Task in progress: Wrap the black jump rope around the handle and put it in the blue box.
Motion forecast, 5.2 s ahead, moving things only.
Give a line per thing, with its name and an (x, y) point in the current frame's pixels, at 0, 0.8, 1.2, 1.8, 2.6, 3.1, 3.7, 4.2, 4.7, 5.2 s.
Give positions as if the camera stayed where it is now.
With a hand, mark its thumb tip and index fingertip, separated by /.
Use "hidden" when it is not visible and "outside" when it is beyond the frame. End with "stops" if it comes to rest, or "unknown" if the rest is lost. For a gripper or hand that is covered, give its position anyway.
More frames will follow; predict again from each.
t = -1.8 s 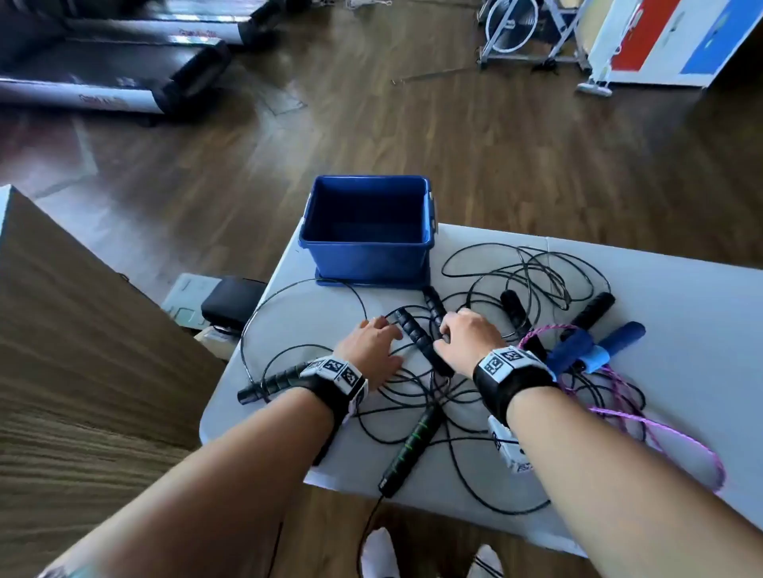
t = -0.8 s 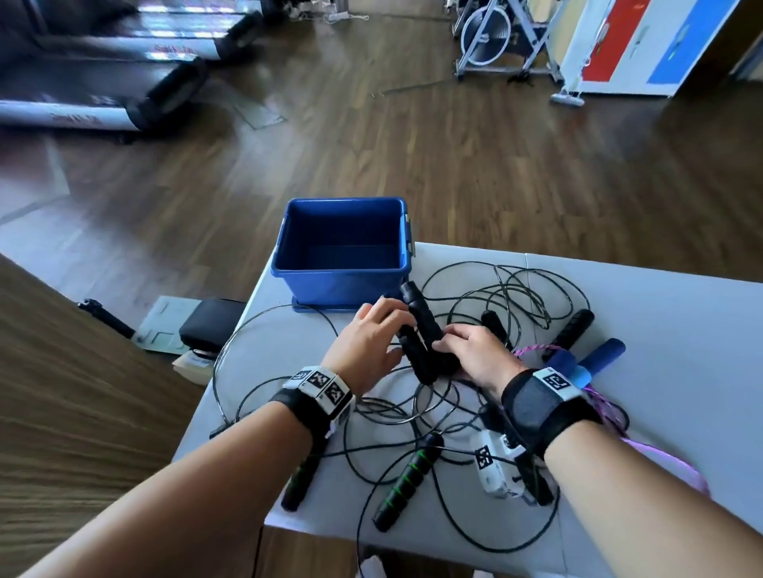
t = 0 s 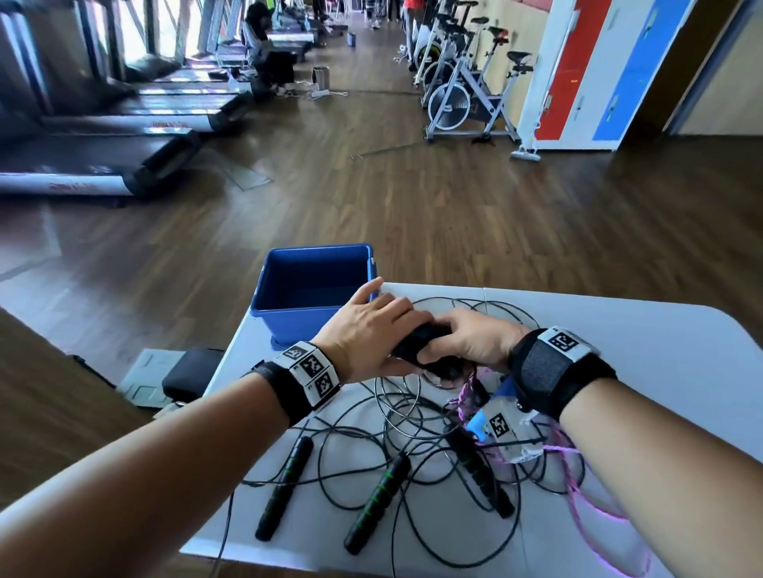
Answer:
black jump rope with plain black handles: (420, 346) (450, 315) (451, 314) (452, 307) (453, 298) (431, 291) (473, 311) (465, 316) (469, 316) (463, 297)
left hand: (419, 365)/(424, 316) (456, 341)/(448, 284) (459, 340)/(439, 285) (464, 328)/(445, 272) (453, 317)/(450, 265) (431, 303)/(425, 260) (470, 330)/(481, 262) (461, 337)/(467, 255) (465, 337)/(459, 281) (474, 320)/(459, 269)
right hand: (420, 362)/(420, 354) (464, 345)/(460, 308) (461, 353)/(466, 307) (469, 338)/(475, 299) (479, 338)/(478, 300) (547, 283)/(557, 294) (446, 260)/(484, 266) (443, 259)/(474, 275) (449, 254)/(485, 266) (494, 276)/(493, 296)

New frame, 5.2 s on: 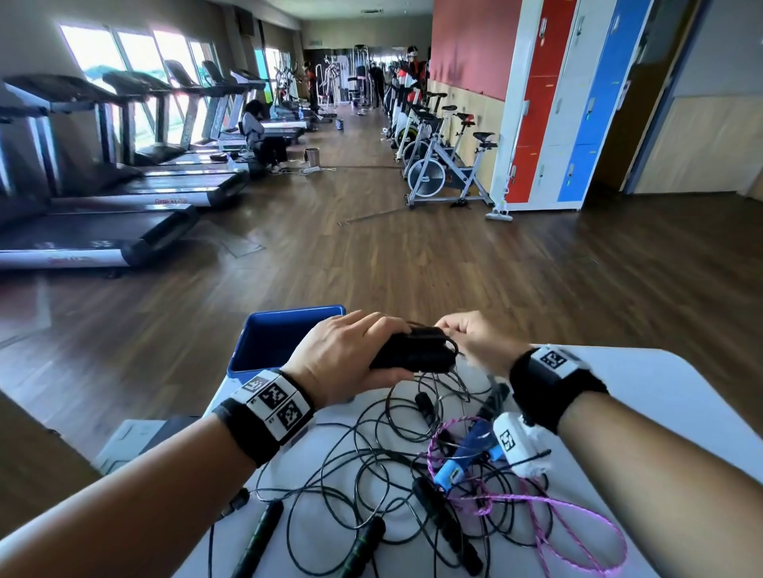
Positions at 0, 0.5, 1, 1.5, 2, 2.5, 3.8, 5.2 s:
black jump rope with plain black handles: (405, 350) (393, 328) (394, 347) (405, 339) (390, 302) (380, 304) (403, 301) (408, 334)
left hand: (410, 371)/(398, 326) (398, 347)/(383, 313) (398, 367)/(384, 329) (407, 361)/(390, 321) (395, 323)/(375, 290) (376, 326)/(360, 292) (399, 326)/(383, 284) (405, 352)/(413, 308)
right hand: (437, 331)/(437, 349) (407, 371)/(424, 390) (426, 284)/(430, 291) (418, 296)/(413, 299) (398, 349)/(392, 364) (406, 320)/(416, 334) (397, 339)/(396, 360) (419, 285)/(410, 288)

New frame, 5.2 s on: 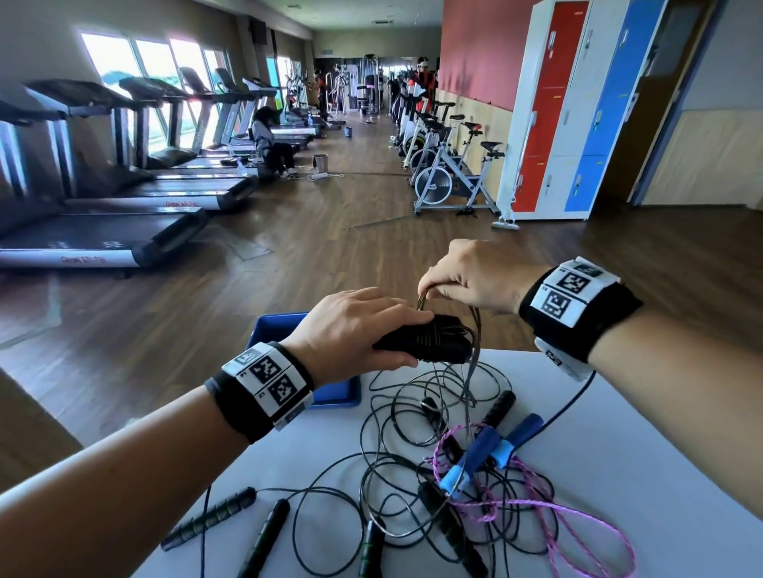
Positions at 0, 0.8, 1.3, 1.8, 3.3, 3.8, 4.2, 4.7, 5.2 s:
black jump rope with plain black handles: (418, 338) (417, 296) (411, 273) (412, 253) (409, 242) (409, 248) (407, 268) (401, 295) (423, 316)
left hand: (416, 356)/(424, 313) (416, 318)/(405, 279) (408, 294)/(396, 257) (412, 274)/(398, 239) (404, 263)/(392, 231) (402, 272)/(393, 241) (400, 293)/(394, 258) (400, 315)/(398, 278) (411, 338)/(406, 299)
right hand: (430, 291)/(421, 294) (409, 359)/(409, 364) (450, 328)/(427, 341) (427, 360)/(410, 375) (411, 321)/(425, 290) (400, 291)/(391, 306) (405, 304)/(407, 321) (418, 317)/(423, 320) (421, 282)/(423, 280)

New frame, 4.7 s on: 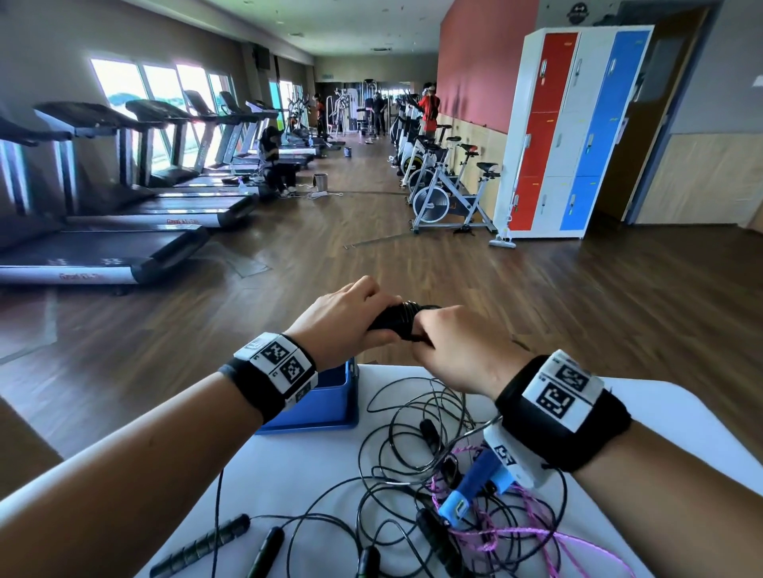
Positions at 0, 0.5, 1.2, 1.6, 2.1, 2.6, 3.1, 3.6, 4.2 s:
black jump rope with plain black handles: (398, 318) (420, 340) (441, 341) (445, 339) (454, 351) (437, 317) (400, 292) (396, 312) (444, 351)
left hand: (398, 338)/(396, 302) (409, 362)/(403, 323) (419, 354)/(422, 323) (434, 365)/(423, 312) (433, 367)/(432, 319) (421, 341)/(413, 297) (381, 316)/(376, 277) (384, 332)/(381, 293) (422, 366)/(416, 321)
right hand: (415, 341)/(420, 344) (418, 307)/(420, 304) (423, 305)/(433, 307) (433, 326)/(442, 328) (430, 318)/(442, 320) (414, 349)/(412, 370) (402, 375)/(386, 377) (415, 322)/(433, 335) (438, 270)/(446, 271)

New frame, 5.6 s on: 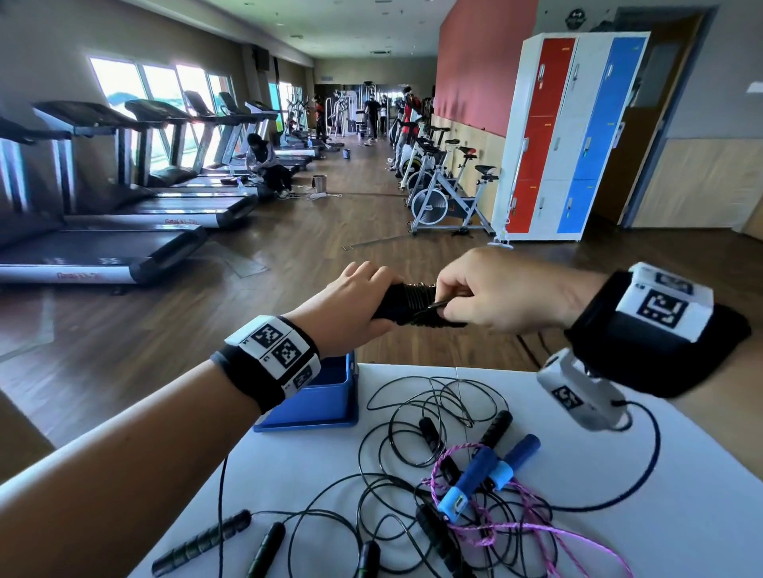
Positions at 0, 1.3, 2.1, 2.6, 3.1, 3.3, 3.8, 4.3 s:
black jump rope with plain black handles: (415, 305) (428, 286) (449, 328) (462, 335) (452, 296) (433, 292) (396, 286) (404, 302)
left hand: (392, 326)/(397, 284) (410, 307)/(408, 266) (417, 336)/(441, 300) (422, 346)/(449, 300) (412, 313)/(430, 265) (401, 310)/(415, 266) (366, 302)/(378, 265) (377, 315)/(392, 278)
right hand: (443, 312)/(446, 317) (412, 352)/(416, 362) (440, 282)/(445, 281) (426, 277)/(461, 275) (412, 321)/(432, 335) (401, 333)/(392, 350) (404, 338)/(412, 348) (394, 335)/(391, 339)

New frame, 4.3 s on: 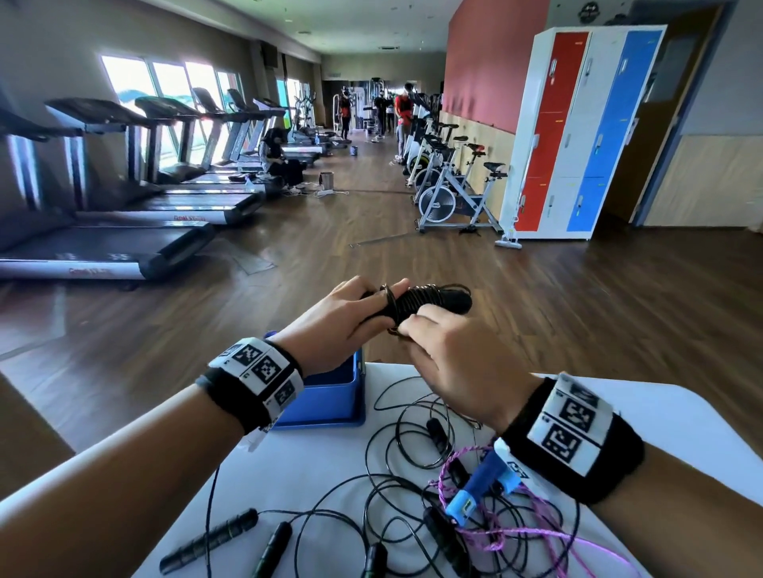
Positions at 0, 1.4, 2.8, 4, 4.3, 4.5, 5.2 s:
black jump rope with plain black handles: (416, 303) (405, 327) (411, 311) (411, 307) (419, 311) (414, 316) (406, 315)
left hand: (387, 316)/(403, 278) (411, 347)/(399, 339) (389, 325)/(396, 291) (387, 317)/(398, 293) (395, 326)/(405, 295) (412, 332)/(419, 305) (413, 335)/(416, 313)
right hand: (406, 337)/(402, 341) (414, 327)/(414, 338) (434, 347)/(450, 363) (439, 361)/(438, 374) (438, 325)/(435, 339) (432, 296)/(435, 312) (407, 323)/(412, 310)

